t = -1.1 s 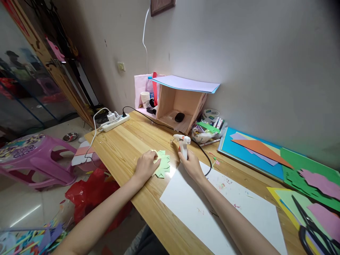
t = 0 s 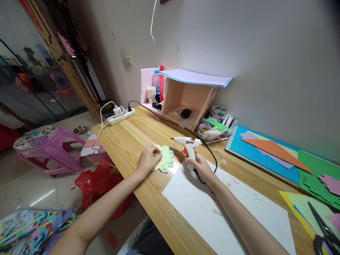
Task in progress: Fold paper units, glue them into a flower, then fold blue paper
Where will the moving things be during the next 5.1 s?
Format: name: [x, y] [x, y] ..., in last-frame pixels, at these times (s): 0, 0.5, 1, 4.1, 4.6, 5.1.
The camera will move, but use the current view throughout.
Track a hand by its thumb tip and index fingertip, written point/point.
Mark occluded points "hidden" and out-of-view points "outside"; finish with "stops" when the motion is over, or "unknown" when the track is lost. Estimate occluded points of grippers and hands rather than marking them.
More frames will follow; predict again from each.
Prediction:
white hot glue gun: [189, 146] [184, 151] [183, 151] [189, 149] stops
right hand: [187, 157]/[187, 159] [185, 156]/[182, 165] [184, 157]/[184, 166] [191, 152]/[184, 159] stops

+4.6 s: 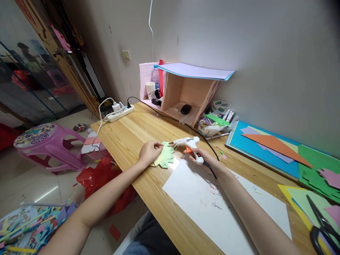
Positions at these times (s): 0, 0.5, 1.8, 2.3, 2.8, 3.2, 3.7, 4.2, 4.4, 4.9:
green and yellow paper flower: [163, 155] [163, 155] [163, 155] [164, 155] [163, 155] [163, 155] [163, 155] [161, 154] [162, 157] [166, 166]
white hot glue gun: [190, 145] [190, 144] [190, 144] [191, 143] [187, 144] [188, 144] [191, 143] [190, 130] [183, 133] [183, 134]
left hand: [162, 148]/[163, 147] [164, 148]/[162, 147] [165, 148]/[162, 147] [164, 148]/[162, 147] [161, 148]/[162, 147] [161, 148]/[162, 148] [161, 148]/[162, 148] [160, 150]/[154, 141] [161, 152]/[154, 144] [166, 163]/[163, 150]
right hand: [191, 148]/[184, 154] [191, 147]/[185, 154] [192, 147]/[184, 154] [192, 146]/[184, 151] [189, 148]/[185, 156] [188, 146]/[189, 153] [192, 144]/[189, 150] [187, 138]/[186, 138] [180, 139]/[180, 139] [187, 144]/[190, 136]

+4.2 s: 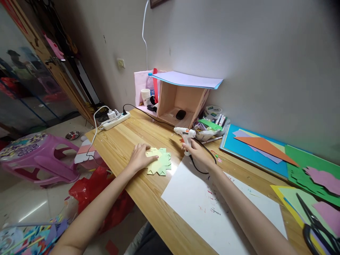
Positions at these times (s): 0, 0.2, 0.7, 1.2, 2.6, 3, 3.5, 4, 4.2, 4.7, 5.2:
green and yellow paper flower: [158, 161] [159, 164] [163, 173] [159, 156] stops
white hot glue gun: [186, 136] [179, 139] [179, 140] [180, 140] [180, 150] [172, 151] [169, 151] [171, 150] [172, 149] [175, 150] [186, 143]
left hand: [158, 157]/[151, 148] [158, 159]/[151, 151] [164, 170]/[160, 157] [160, 153]/[160, 147] [152, 154]/[152, 158] [152, 154]/[152, 156] [152, 154]/[152, 158] [153, 156]/[152, 158] [154, 156]/[153, 157] [156, 155]/[152, 156] [154, 156]/[151, 153]
right hand: [183, 144]/[182, 144] [177, 145]/[177, 145] [184, 150]/[186, 142] [179, 150]/[178, 149] [180, 156]/[182, 166] [172, 157]/[175, 167] [170, 157]/[176, 167] [171, 157]/[178, 167] [172, 156]/[174, 165] [175, 155]/[177, 165] [185, 144]/[181, 153]

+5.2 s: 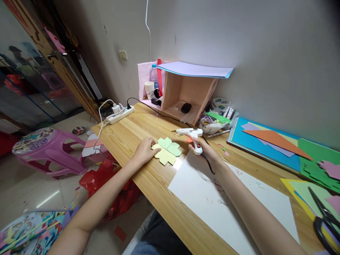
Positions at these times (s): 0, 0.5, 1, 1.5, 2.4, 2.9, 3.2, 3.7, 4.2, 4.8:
green and yellow paper flower: [167, 151] [170, 153] [171, 152] [169, 152] [170, 152] [170, 152] [170, 152] [171, 151] [174, 149] [176, 149]
white hot glue gun: [193, 136] [192, 137] [192, 137] [184, 144] [186, 144] [188, 143] [192, 142] [201, 139] [200, 143] [200, 145]
left hand: [160, 149]/[157, 146] [164, 152]/[162, 150] [165, 151]/[162, 154] [162, 148]/[163, 150] [163, 149]/[164, 150] [165, 148]/[163, 149] [166, 149]/[162, 148] [165, 148]/[163, 148] [165, 154]/[162, 155] [170, 147]/[169, 148]
right hand: [192, 137]/[188, 146] [192, 140]/[184, 145] [192, 143]/[193, 154] [184, 149]/[183, 159] [185, 149]/[189, 159] [186, 148]/[189, 159] [190, 146]/[191, 157] [202, 142]/[204, 159] [199, 146]/[189, 152] [198, 149]/[188, 153]

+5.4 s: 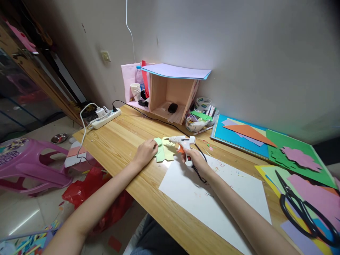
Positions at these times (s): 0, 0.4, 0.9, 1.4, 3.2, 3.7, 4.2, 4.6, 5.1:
green and yellow paper flower: [164, 149] [164, 150] [164, 150] [164, 149] [163, 154] stops
white hot glue gun: [185, 144] [179, 146] [176, 143] [178, 143] hidden [188, 139] [182, 145] [178, 146] [177, 146]
left hand: [157, 146]/[157, 147] [156, 146]/[156, 147] [156, 146]/[157, 147] [157, 147]/[158, 148] [153, 155]/[150, 151] [161, 154]/[159, 155] [159, 150]/[159, 153] stops
right hand: [184, 147]/[180, 157] [178, 150]/[177, 159] stops

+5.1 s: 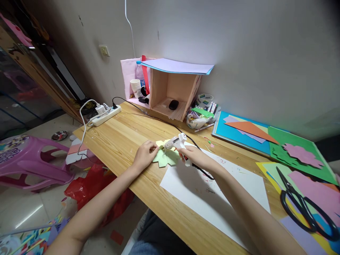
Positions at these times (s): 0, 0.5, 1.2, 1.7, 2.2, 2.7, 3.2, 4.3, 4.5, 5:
green and yellow paper flower: [165, 153] [166, 153] [165, 153] [165, 152] [164, 144] stops
white hot glue gun: [178, 143] [181, 143] [189, 140] [196, 131] [189, 134] [189, 135] [190, 135] [181, 139] stops
left hand: [159, 148]/[160, 150] [160, 149]/[160, 151] [164, 150]/[159, 150] [161, 147]/[157, 141] [160, 133]/[158, 133] stops
right hand: [178, 148]/[183, 158] [180, 148]/[187, 159] [188, 146]/[188, 155] [195, 135]/[197, 149] [192, 135]/[186, 146] [190, 137]/[185, 147] [191, 135]/[187, 143] [183, 141]/[176, 150] [183, 140]/[175, 149] [183, 142]/[178, 152]

